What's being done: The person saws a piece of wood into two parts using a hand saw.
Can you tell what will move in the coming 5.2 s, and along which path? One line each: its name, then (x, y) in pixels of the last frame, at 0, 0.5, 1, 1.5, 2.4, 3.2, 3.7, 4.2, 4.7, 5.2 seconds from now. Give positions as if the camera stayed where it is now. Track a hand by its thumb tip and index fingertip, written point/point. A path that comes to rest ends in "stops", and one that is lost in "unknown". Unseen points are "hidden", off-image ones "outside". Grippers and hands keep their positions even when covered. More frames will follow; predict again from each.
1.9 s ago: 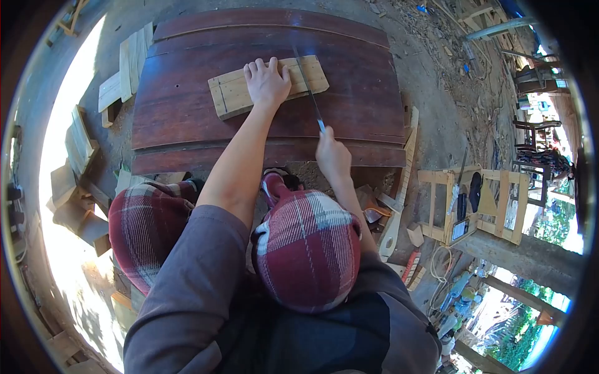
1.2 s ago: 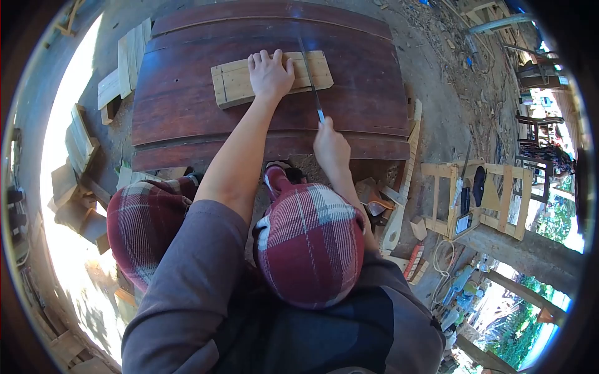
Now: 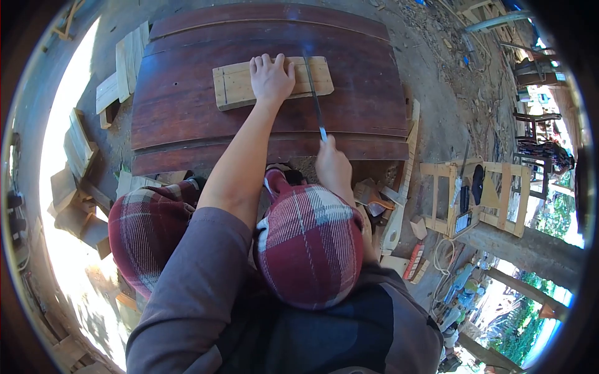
narrow hand saw: (317, 110) (321, 127) (319, 125) (314, 99) (322, 119) (313, 89) (320, 121) (319, 122) (312, 79) (312, 83)
right hand: (322, 142)/(328, 145) (325, 162)/(331, 165) (324, 161)/(329, 163) (317, 133)/(323, 134) (329, 155)/(334, 155) (317, 119)/(322, 123) (325, 158)/(331, 160) (323, 160)/(328, 161) (317, 112)/(321, 114) (317, 116)/(322, 120)

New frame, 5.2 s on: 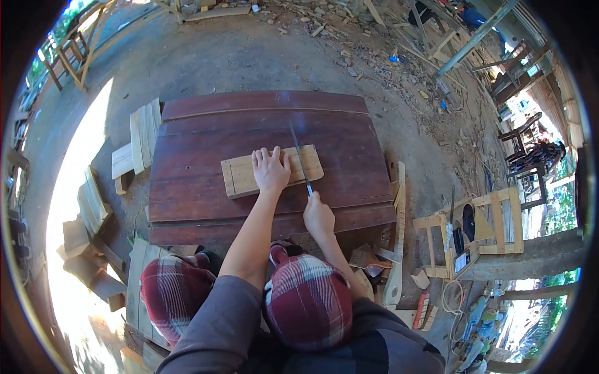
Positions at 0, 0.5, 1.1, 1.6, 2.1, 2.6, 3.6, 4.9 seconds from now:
narrow hand saw: (303, 169) (316, 204) (314, 208) (318, 198) (307, 175) (317, 195) (307, 175) (305, 174)
right hand: (309, 197)/(314, 200) (323, 236)/(328, 237) (320, 238)/(324, 240) (329, 228)/(333, 228) (314, 202)/(318, 203) (322, 224)/(326, 224) (312, 205)/(315, 205) (311, 201)/(316, 203)

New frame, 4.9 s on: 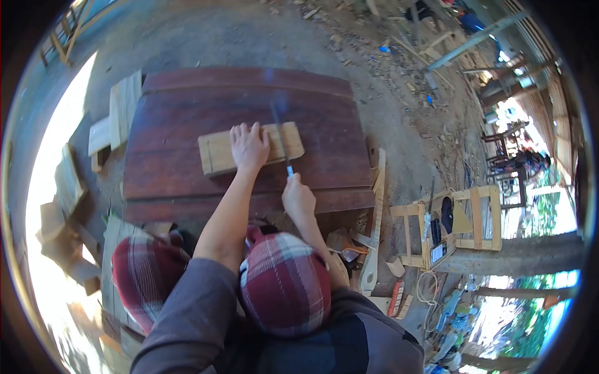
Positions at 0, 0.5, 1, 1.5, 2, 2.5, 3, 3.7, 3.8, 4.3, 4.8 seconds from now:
narrow hand saw: (285, 151) (294, 182) (290, 168) (291, 168) (291, 182) (286, 151) (294, 185) (293, 185) (293, 187) (289, 162) (288, 160)
right hand: (289, 180)/(294, 182) (299, 215)/(303, 217) (294, 201)/(297, 203) (296, 197)/(299, 200) (294, 212)/(299, 215) (288, 178)/(292, 183) (297, 215)/(302, 217) (294, 216)/(300, 217) (294, 217)/(300, 219) (291, 193)/(295, 195) (290, 191)/(295, 193)

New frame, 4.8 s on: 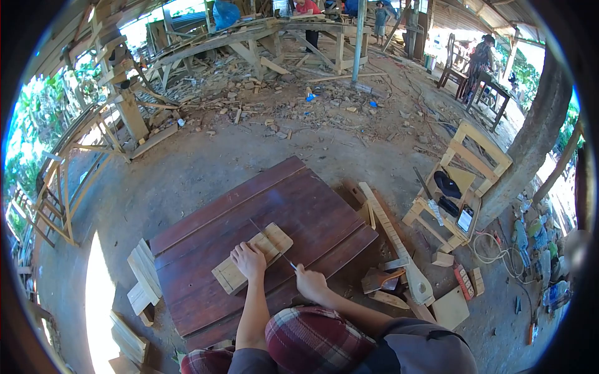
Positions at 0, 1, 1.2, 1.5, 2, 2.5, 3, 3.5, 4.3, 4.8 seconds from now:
narrow hand saw: (281, 252) (276, 248) (283, 255) (301, 272) (286, 259) (295, 267) (275, 247) (293, 266) (291, 262) (286, 258)
right hand: (296, 273)/(302, 272) (292, 269)/(297, 268) (299, 278)/(304, 277) (317, 294)/(324, 294) (301, 281)/(307, 280) (312, 288)/(318, 288) (289, 267)/(295, 267) (311, 289)/(315, 286) (308, 285)/(314, 283) (301, 280)/(308, 279)

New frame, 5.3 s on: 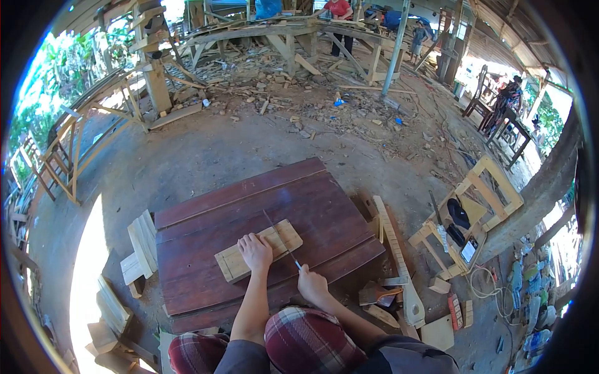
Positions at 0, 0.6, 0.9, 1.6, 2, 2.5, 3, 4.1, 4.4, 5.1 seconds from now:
narrow hand saw: (288, 248) (301, 266) (283, 241) (288, 247) (301, 269) (284, 242) (299, 267) (286, 245) (293, 257) (284, 242)
right hand: (300, 272)/(306, 273) (314, 291)/(322, 291) (294, 263)/(300, 264) (301, 271)/(308, 271) (315, 296)/(322, 297) (295, 265)/(301, 267) (313, 291)/(318, 291) (298, 268)/(302, 267) (306, 281)/(311, 279) (296, 267)/(300, 263)

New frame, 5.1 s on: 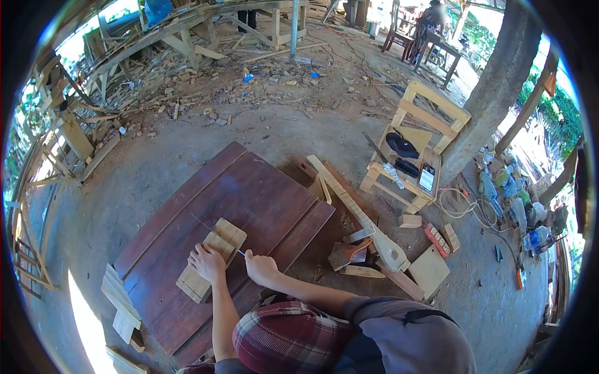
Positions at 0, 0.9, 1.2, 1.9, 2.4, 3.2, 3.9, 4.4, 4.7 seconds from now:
light wooden block: (212, 261) (209, 260) (209, 259) (208, 258) (202, 254) (192, 253) (189, 257) stops
narrow hand saw: (228, 243) (244, 252) (237, 248) (259, 260) (245, 253) (228, 248) stops
left hand: (204, 246)/(199, 247) (211, 246)/(198, 246) (230, 268)/(197, 243) (221, 268)/(200, 243) (212, 253)/(204, 240) (199, 251)/(187, 238) (154, 262)/(123, 256) (89, 296)/(67, 296) (81, 291)/(62, 294)
right hand: (250, 262)/(253, 257) (263, 267)/(271, 266) (258, 265)/(265, 263) (287, 283)/(293, 278) (270, 274)/(278, 271) (249, 269)/(256, 265) stops

